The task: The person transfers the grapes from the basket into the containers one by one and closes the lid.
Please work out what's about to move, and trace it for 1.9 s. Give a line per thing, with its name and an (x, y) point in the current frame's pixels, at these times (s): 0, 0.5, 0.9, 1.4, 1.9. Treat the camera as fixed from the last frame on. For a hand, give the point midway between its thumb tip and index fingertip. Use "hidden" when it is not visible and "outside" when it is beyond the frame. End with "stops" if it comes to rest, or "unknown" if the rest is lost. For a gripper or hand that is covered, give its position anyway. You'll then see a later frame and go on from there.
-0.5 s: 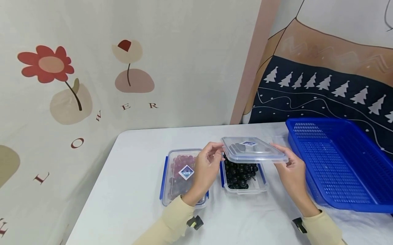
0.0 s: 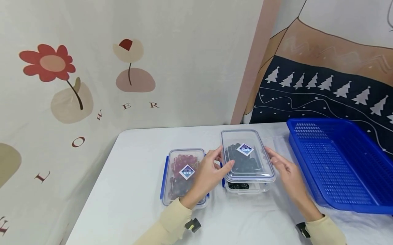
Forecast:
clear plastic lid with diamond label: (247, 154) (244, 159) (244, 161) stops
left hand: (223, 154) (221, 160) (222, 162) stops
right hand: (264, 153) (256, 160) stops

